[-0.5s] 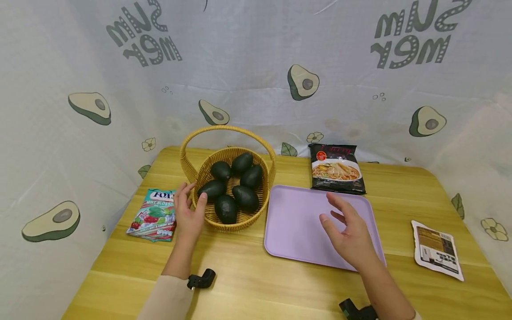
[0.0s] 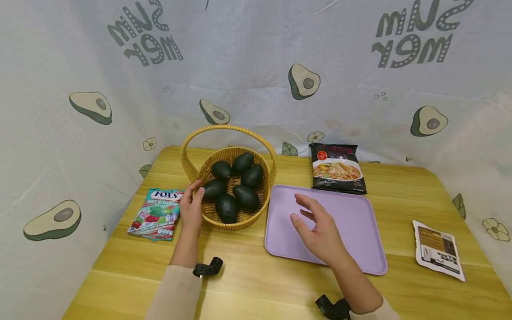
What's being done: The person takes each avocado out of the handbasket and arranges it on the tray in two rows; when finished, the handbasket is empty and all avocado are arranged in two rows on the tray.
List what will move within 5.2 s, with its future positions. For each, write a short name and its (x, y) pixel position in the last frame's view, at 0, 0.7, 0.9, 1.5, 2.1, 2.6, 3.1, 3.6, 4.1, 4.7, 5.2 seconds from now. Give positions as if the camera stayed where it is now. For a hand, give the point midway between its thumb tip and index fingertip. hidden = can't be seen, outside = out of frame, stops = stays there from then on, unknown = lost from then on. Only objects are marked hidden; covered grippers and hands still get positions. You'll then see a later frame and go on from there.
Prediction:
dark green avocado: (246, 198) (246, 198) (246, 198) (243, 192) (236, 201) (235, 198) (236, 193) (253, 190) (278, 188) (291, 184) (282, 193)
right hand: (304, 208) (263, 197) (253, 195) (242, 190) (240, 202) (239, 199) (240, 194) (261, 193) (288, 188) (301, 181) (290, 189)

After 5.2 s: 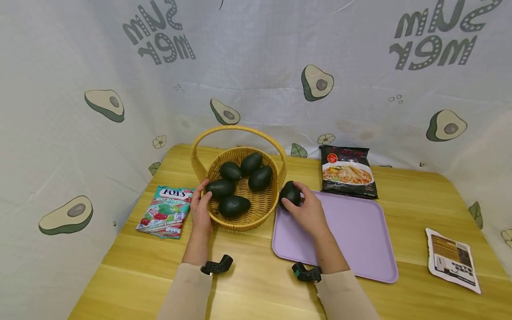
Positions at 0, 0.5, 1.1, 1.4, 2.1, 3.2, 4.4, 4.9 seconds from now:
right hand: (299, 191) (298, 193) (299, 193) (301, 194) (301, 192) (301, 192) (297, 190) (252, 204)

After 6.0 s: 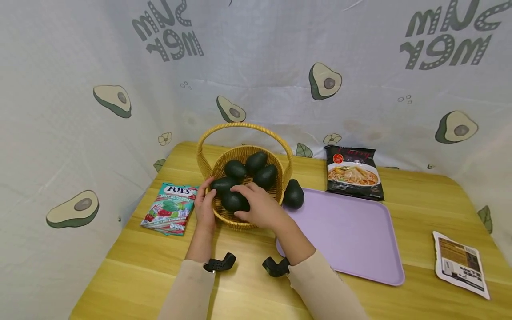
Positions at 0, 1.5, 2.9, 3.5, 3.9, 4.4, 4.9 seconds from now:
dark green avocado: (236, 201) (340, 187) (337, 203) (342, 203) (340, 202) stops
right hand: (242, 202) (353, 188) (354, 197) (356, 199) (353, 198) (353, 198) (357, 194)

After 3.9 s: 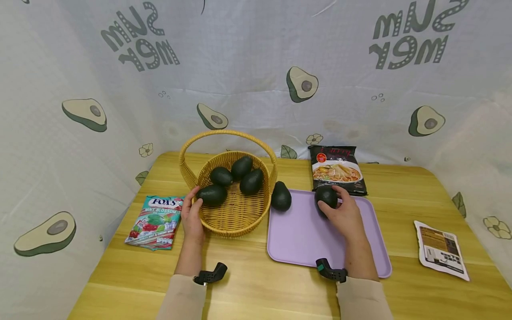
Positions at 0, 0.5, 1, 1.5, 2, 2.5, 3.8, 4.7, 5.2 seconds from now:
dark green avocado: (211, 195) (211, 195) (211, 195) (211, 195) (211, 195) (211, 195) (208, 200) (219, 181) (226, 188)
right hand: (338, 195) (337, 195) (341, 190) (313, 189) (263, 208) (226, 206) (216, 201) (225, 181) (233, 188)

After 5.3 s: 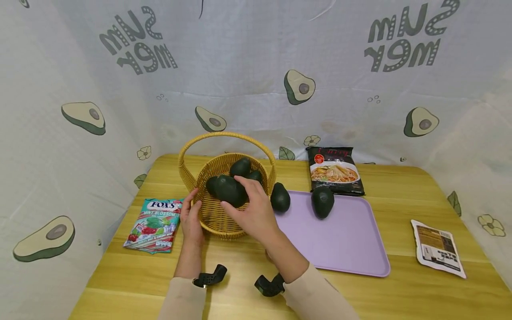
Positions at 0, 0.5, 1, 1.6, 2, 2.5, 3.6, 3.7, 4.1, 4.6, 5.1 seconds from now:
dark green avocado: (230, 190) (254, 197) (282, 199) (315, 200) (338, 201) (359, 203) (367, 204) stops
right hand: (236, 191) (259, 199) (289, 200) (323, 202) (347, 202) (368, 201) (378, 204) stops

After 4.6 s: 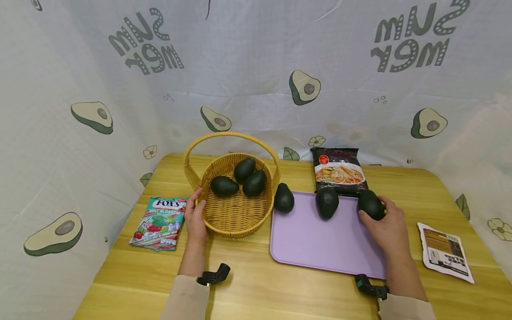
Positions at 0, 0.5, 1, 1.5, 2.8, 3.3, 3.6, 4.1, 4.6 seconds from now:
right hand: (384, 206) (385, 204) (388, 194) (350, 199) (256, 211) (234, 193) (228, 185) (225, 182) (225, 186)

